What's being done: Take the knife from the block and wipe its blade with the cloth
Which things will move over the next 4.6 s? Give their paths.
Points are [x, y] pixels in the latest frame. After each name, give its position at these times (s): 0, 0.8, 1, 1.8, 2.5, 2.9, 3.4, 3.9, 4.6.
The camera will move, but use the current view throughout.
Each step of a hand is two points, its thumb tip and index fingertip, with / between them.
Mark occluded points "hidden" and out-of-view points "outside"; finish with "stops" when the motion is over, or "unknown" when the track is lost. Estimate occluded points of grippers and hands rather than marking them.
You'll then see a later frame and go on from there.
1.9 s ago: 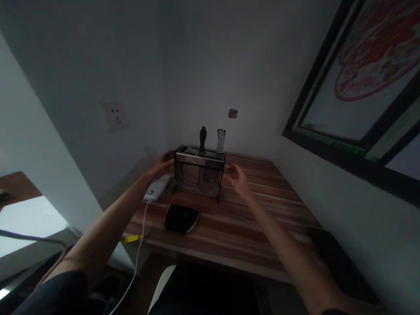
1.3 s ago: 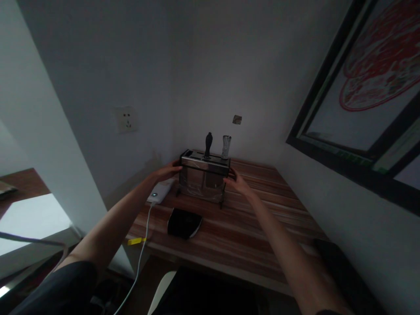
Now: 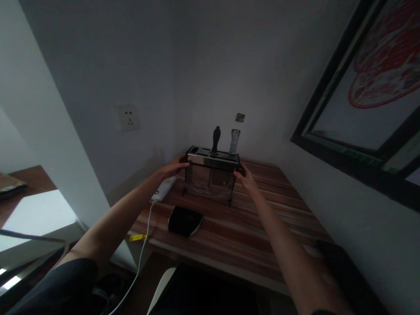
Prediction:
black and steel knife block: [211, 174] [244, 186] [245, 188] [242, 190] stops
black cloth with white edge: [185, 221] [185, 221] [185, 221] [185, 221] [185, 221] [185, 221] [185, 221] [184, 222] [208, 229]
left hand: [189, 165]/[194, 155] [220, 178]/[221, 162] [220, 180]/[222, 164] [219, 182]/[220, 167] [220, 181]/[221, 167] [208, 179]/[210, 166] [186, 208]/[189, 204] [180, 215]/[185, 211] [204, 221]/[207, 215]
right hand: [233, 172]/[235, 161] [271, 187]/[270, 173] [271, 191]/[271, 179] [269, 194]/[268, 181] [269, 194]/[269, 181] [280, 195]/[281, 183] [216, 218]/[213, 218] [197, 223]/[198, 217] [220, 225]/[222, 222]

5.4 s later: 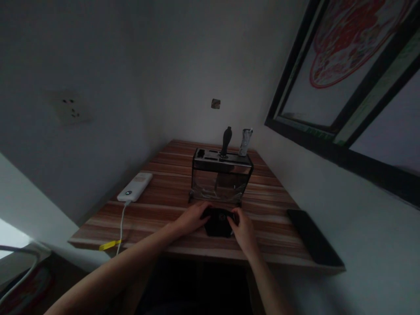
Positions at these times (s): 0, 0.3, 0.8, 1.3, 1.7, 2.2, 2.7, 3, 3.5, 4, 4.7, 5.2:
black cloth with white edge: [220, 222] [219, 222] [219, 223] [219, 223] [219, 223] [219, 223] [219, 223] [219, 223] [219, 223] [219, 225] [201, 221] [209, 228]
black-handled sharpening steel: [226, 142] [226, 142] [226, 142] [223, 154] [231, 135] [231, 134] [228, 146] [230, 139] [246, 115] [248, 115] hidden hidden
left hand: [208, 219]/[213, 208] [211, 221]/[213, 211] [210, 221]/[212, 214] [209, 221]/[212, 213] [210, 221]/[213, 213] [210, 221]/[212, 213] [210, 220]/[212, 213] [210, 220]/[213, 212] [210, 220]/[213, 213] [211, 219]/[213, 214] [195, 213]/[196, 209] [199, 223]/[200, 217]
right hand: [230, 217]/[230, 214] [231, 214]/[230, 209] [244, 135]/[236, 128] [211, 145]/[216, 149] [212, 143]/[216, 150] [213, 144]/[217, 153] [217, 138]/[217, 136] [221, 124]/[229, 129] [258, 78]/[264, 87] [276, 132]/[281, 137] unknown

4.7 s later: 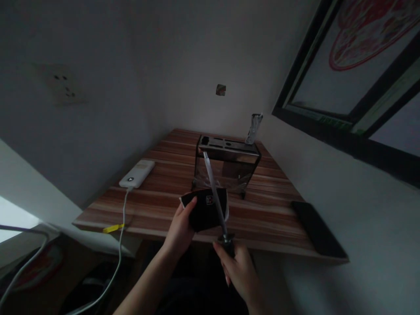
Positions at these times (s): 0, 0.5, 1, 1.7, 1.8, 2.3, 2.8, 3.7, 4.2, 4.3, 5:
black cloth with white edge: [205, 209] [213, 217] [212, 217] [218, 220] [218, 219] [222, 219] [215, 217] [215, 198] [225, 202] [227, 204] [216, 194]
black-handled sharpening steel: hidden hidden [209, 205] [202, 201] [203, 200] [209, 200] [203, 199] [204, 188] [216, 187] [218, 190] [204, 187]
left hand: [198, 202]/[199, 197] [203, 211]/[204, 205] [204, 219]/[204, 213] [220, 233]/[215, 214] [222, 232]/[216, 215] [224, 231]/[221, 218] [216, 223]/[213, 214] [217, 203]/[212, 197] [227, 210]/[225, 200] [229, 213]/[227, 202] [218, 200]/[214, 191]

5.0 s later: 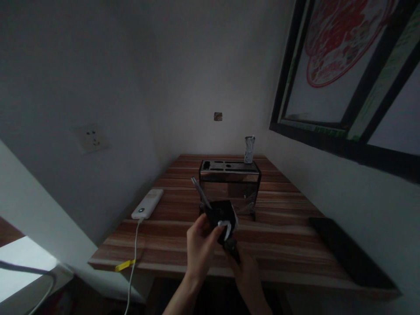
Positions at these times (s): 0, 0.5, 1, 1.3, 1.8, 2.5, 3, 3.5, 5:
black cloth with white edge: [221, 218] [200, 184] [211, 184] [223, 198] [230, 216] [239, 231] [232, 229] [224, 219] [217, 193]
black-handled sharpening steel: [211, 211] [216, 221] [223, 220] [228, 222] [222, 206] [229, 213] [221, 215] [215, 209] [226, 221]
left hand: [223, 224]/[219, 215] [200, 185]/[198, 181] [211, 183]/[210, 181] [223, 198]/[221, 196] [231, 219]/[228, 216] [241, 242]/[237, 232] [234, 240]/[232, 231] [227, 224]/[223, 217] [217, 193]/[215, 190]
right hand: [227, 250]/[223, 245] [225, 249]/[224, 244] [226, 246]/[224, 245] [228, 245]/[225, 246] [231, 247]/[226, 244] [233, 252]/[229, 252] [232, 254]/[227, 247] stops

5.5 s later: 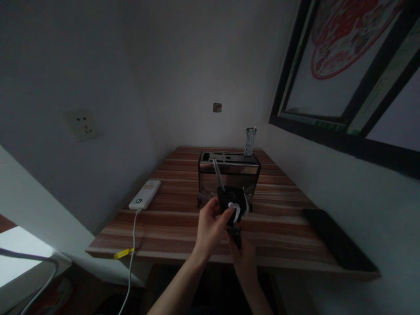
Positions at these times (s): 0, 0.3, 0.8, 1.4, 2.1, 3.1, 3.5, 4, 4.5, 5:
black cloth with white edge: [232, 203] [235, 214] [233, 215] [231, 212] [217, 182] [203, 166] [228, 193] [233, 215] [231, 217] [231, 213]
black-handled sharpening steel: [224, 192] [225, 198] [223, 200] [221, 199] [223, 211] [216, 205] [229, 214] [222, 200] [220, 203] [219, 200]
left hand: [234, 208]/[230, 203] [237, 219]/[234, 214] [235, 223]/[232, 216] [233, 218]/[229, 211] [219, 185]/[214, 179] [203, 168]/[202, 164] [230, 196]/[225, 193] [236, 222]/[231, 217] [233, 224]/[228, 217] [233, 220]/[229, 211]

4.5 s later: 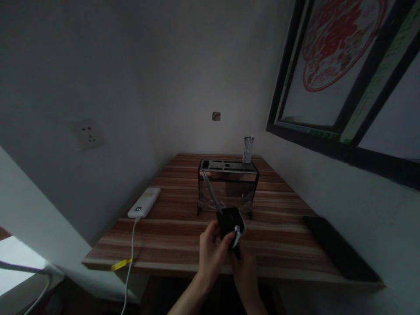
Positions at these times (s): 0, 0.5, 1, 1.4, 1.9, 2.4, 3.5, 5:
black cloth with white edge: [231, 225] [231, 220] [221, 196] [214, 175] [221, 195] [233, 214] [228, 222] [202, 175]
black-handled sharpening steel: [220, 211] [219, 207] [223, 220] [221, 214] [224, 221] [223, 202] [216, 208] [215, 214]
left hand: [233, 232]/[228, 225] [233, 228]/[228, 218] [222, 197]/[217, 190] [214, 178]/[210, 173] [223, 197]/[218, 193] [232, 223]/[229, 216] [232, 229]/[228, 220] [203, 178]/[201, 172]
right hand: [229, 248]/[226, 242] [229, 247]/[226, 244] [227, 246]/[225, 242] [228, 246]/[226, 243] [228, 245]/[225, 243] [229, 240]/[226, 245] [226, 242]/[222, 241] [223, 239]/[221, 239]

